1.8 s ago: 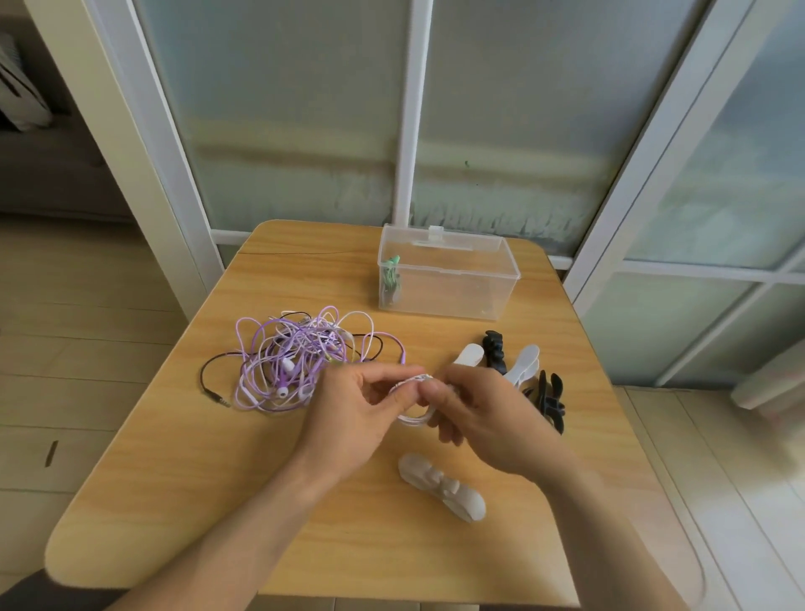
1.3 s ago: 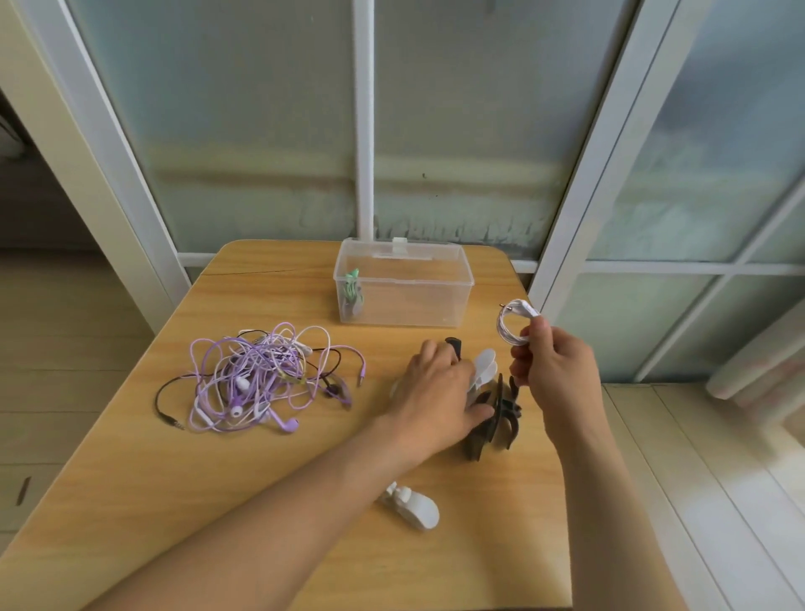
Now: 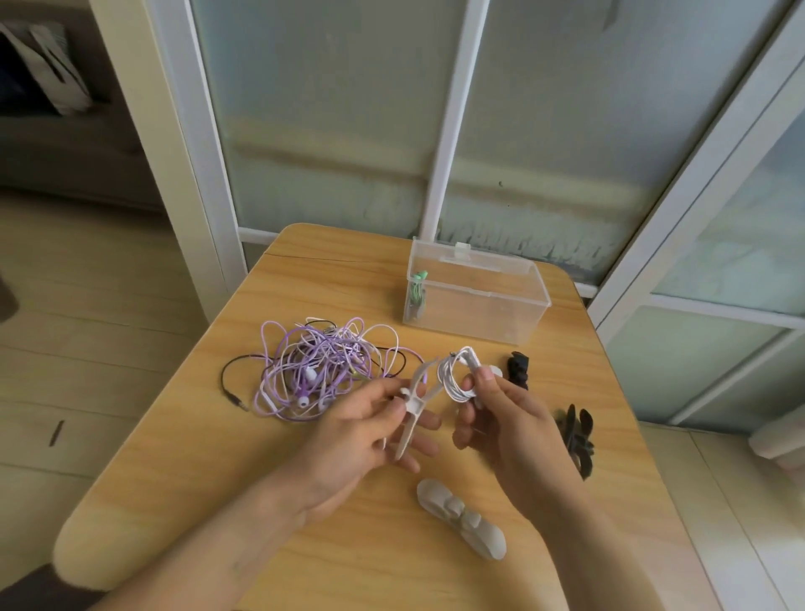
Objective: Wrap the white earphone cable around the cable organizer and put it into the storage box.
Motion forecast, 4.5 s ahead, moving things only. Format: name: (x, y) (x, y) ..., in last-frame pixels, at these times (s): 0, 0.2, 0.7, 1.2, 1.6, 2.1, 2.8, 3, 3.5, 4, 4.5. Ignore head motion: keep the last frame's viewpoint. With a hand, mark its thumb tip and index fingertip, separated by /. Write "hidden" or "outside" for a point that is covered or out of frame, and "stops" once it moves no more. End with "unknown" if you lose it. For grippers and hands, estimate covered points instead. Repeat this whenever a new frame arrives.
white earphone cable: (459, 375) (456, 383) (423, 410) (421, 418) (423, 410) (427, 400) (404, 406) (398, 410) (415, 408) (417, 404) (379, 398)
white cable organizer: (414, 406) (414, 407) (411, 409) (414, 414) (417, 404) (413, 413) (394, 395) (385, 395) (398, 407) (410, 414) (376, 388)
white cable organizer: (460, 518) (460, 518) (460, 518) (460, 518) (449, 519) (435, 518) stops
left hand: (403, 405)/(424, 392) (400, 403)/(426, 394) (393, 403)/(420, 389) (401, 404)/(423, 391) (416, 404)/(400, 386) (440, 429)/(402, 411) (386, 419)/(406, 386) (388, 422)/(399, 381) (406, 411)/(411, 408) (428, 404)/(423, 415) (384, 372)/(396, 379)
right hand: (479, 369)/(456, 395) (472, 376)/(453, 406) (437, 395)/(423, 441) (439, 400)/(425, 437) (435, 399)/(415, 430) (444, 395)/(444, 432) (409, 411)/(406, 407) (404, 415)/(402, 411) (428, 406)/(418, 417) (440, 399)/(429, 415) (409, 414)/(397, 382)

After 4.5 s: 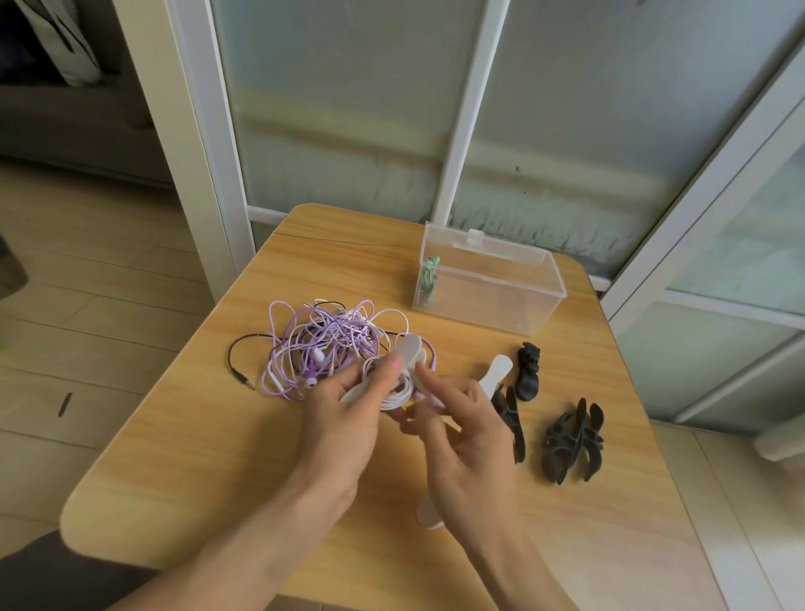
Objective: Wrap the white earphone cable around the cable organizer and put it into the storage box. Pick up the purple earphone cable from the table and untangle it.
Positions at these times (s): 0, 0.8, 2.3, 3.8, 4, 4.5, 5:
white earphone cable: (389, 382) (394, 350) (439, 282) stops
white cable organizer: (386, 372) (403, 350) (436, 286) stops
purple earphone cable: (327, 348) (327, 348) (327, 348) (364, 356) (369, 351) (353, 371) (354, 363)
tangled bunch of earphones: (320, 349) (320, 349) (331, 343) (356, 355) (365, 343) (350, 355) (344, 349)
left hand: (395, 356)/(407, 363) (386, 364)/(388, 317) (350, 368)/(342, 294) (352, 289)/(356, 282) (346, 285)/(350, 283) (294, 276)/(301, 287) (340, 329)/(348, 293)
right hand: (419, 399)/(409, 365) (403, 409)/(403, 376) (431, 221)/(431, 254) (441, 347)/(449, 320) (467, 308)/(469, 309) (384, 408)/(411, 388) (353, 415)/(405, 363)

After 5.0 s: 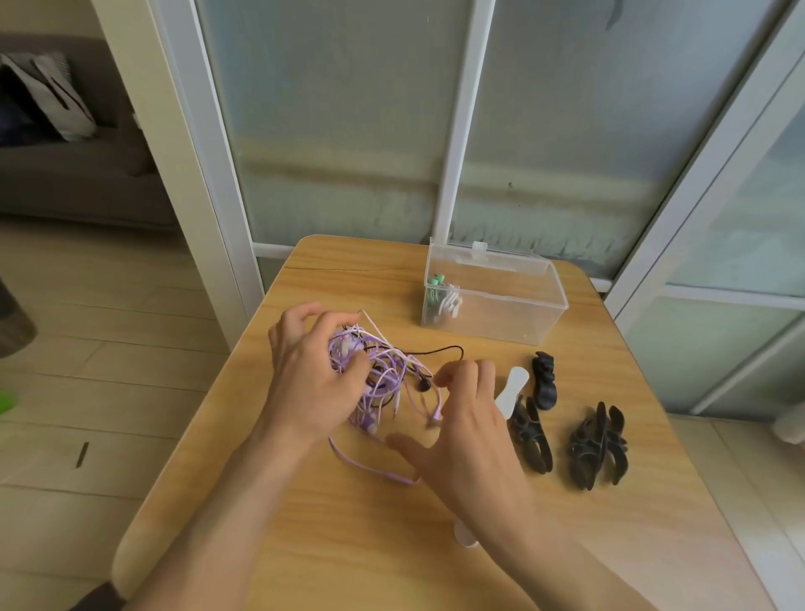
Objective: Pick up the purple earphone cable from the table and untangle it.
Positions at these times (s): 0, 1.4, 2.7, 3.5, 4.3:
purple earphone cable: (380, 391) (476, 347) (421, 377) (421, 344) (465, 294)
tangled bunch of earphones: (370, 378) (362, 380) (390, 399) stops
left hand: (364, 359)/(367, 323) (346, 372)/(360, 355) (405, 376)/(420, 367) (321, 300)/(352, 335) (350, 312)/(354, 345)
right hand: (384, 442)/(429, 386) (604, 291)/(594, 309) (435, 389)/(444, 401) (489, 355)/(496, 367) (548, 346)/(548, 321)

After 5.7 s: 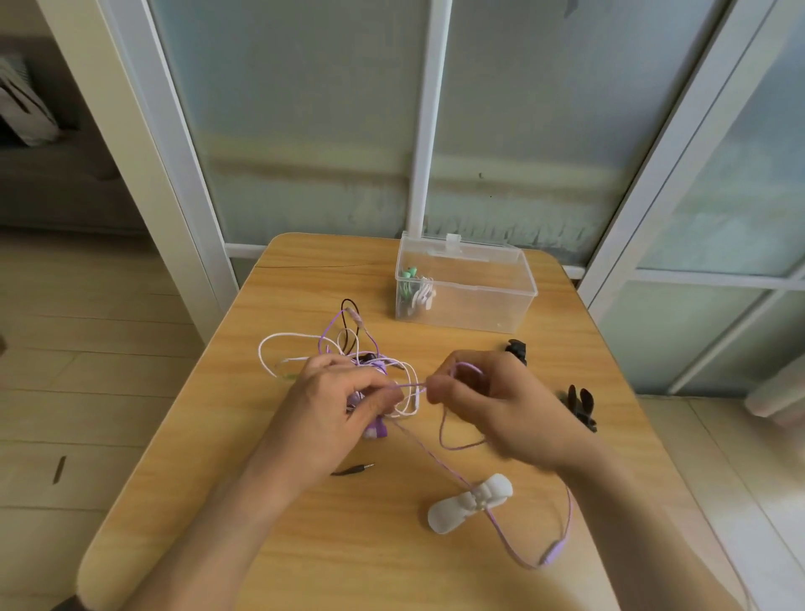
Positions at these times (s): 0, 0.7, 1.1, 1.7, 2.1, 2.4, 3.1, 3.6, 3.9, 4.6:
purple earphone cable: (447, 409) (547, 412) (440, 440) (516, 363) (523, 358) (516, 364) (476, 389) (434, 417) (427, 424) (527, 353)
tangled bunch of earphones: (362, 391) (345, 397) (334, 392) (336, 389) (355, 393) (358, 399) (359, 403) (360, 406) (360, 408) (352, 405)
left hand: (401, 392)/(398, 398) (345, 365)/(349, 372) (384, 416)/(401, 385) (357, 394)/(355, 364) (396, 395)/(397, 378) (405, 399)/(396, 404) (406, 401)/(388, 405) (410, 422)/(380, 419) (407, 441)/(388, 433) (375, 365)/(370, 331)
right hand: (428, 376)/(435, 405) (568, 296)/(561, 325) (417, 426)/(438, 389) (511, 308)/(509, 319) (572, 292)/(566, 300) (545, 301)/(534, 308) (513, 323)/(507, 336) (392, 415)/(406, 411) (410, 414)/(403, 416) (522, 307)/(506, 323)

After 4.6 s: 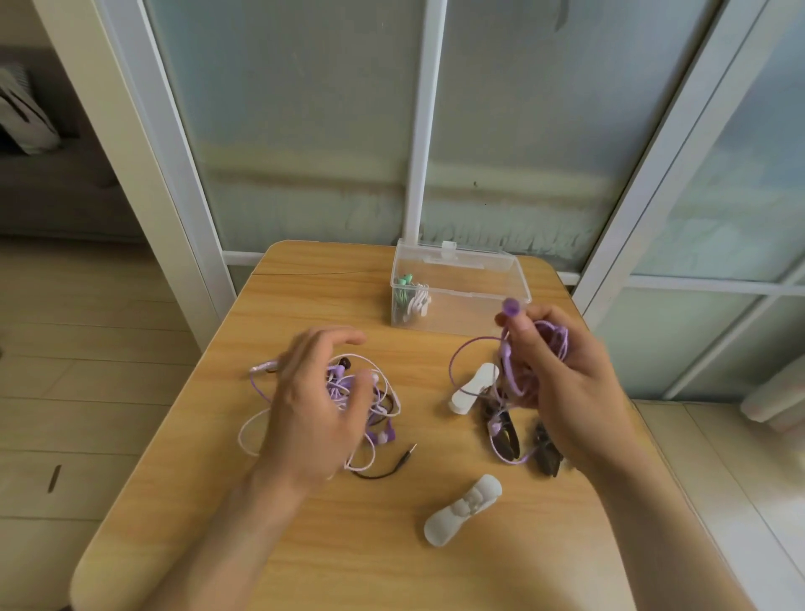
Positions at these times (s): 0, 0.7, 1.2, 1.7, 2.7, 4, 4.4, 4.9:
purple earphone cable: (518, 359) (465, 369) (456, 380) (449, 361) (441, 395) (409, 388) (413, 397) (370, 393)
left hand: (370, 372)/(365, 338) (420, 386)/(420, 404) (379, 401)/(373, 382) (335, 352)/(314, 388) (394, 424)/(399, 451) (400, 391)/(414, 397) (399, 399)/(396, 424) (373, 363)/(380, 352)
right hand: (513, 314)/(498, 329) (514, 317)/(503, 337) (562, 319)/(554, 318) (527, 334)/(535, 347) (480, 330)/(470, 348) (397, 403)/(399, 413) (430, 382)/(435, 380) (373, 433)/(374, 441)

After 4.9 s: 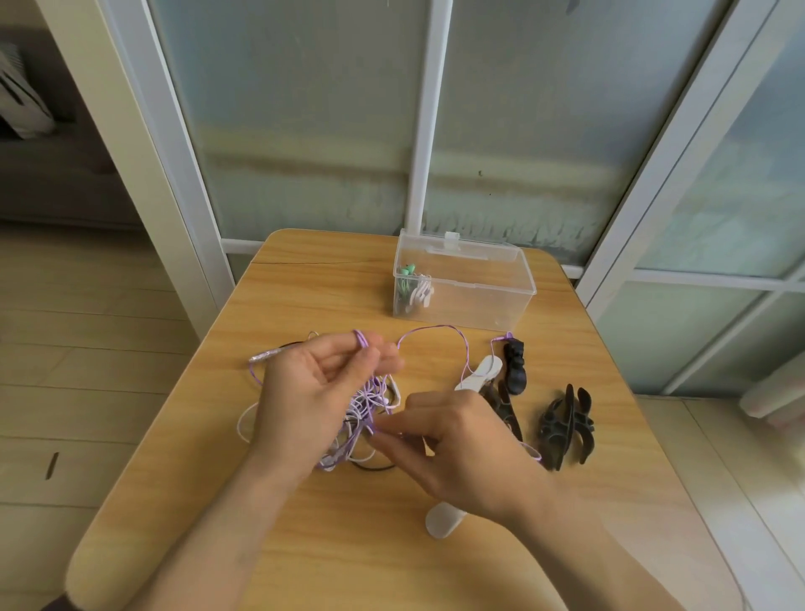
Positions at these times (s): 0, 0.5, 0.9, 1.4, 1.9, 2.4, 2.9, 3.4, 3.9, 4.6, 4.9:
purple earphone cable: (372, 384) (424, 402) (366, 371) (416, 397) (392, 372) (402, 403) (376, 367) (393, 400) (362, 352) (407, 401) (375, 371)
left hand: (376, 354)/(383, 343) (406, 388)/(404, 429) (318, 320)/(339, 311) (404, 373)/(385, 432) (369, 345)/(376, 377) (407, 387)/(391, 417) (346, 328)/(345, 375) (390, 376)/(392, 407) (326, 317)/(359, 343) (405, 385)/(385, 423) (356, 344)/(334, 376)
right hand: (376, 425)/(376, 434) (430, 391)/(439, 387) (387, 402)/(383, 413) (411, 389)/(437, 387) (421, 371)/(430, 392) (395, 408)/(394, 425) (419, 378)/(426, 402) (378, 438)/(375, 446) (404, 396)/(403, 427) (428, 408)/(428, 403) (461, 379)/(465, 377)

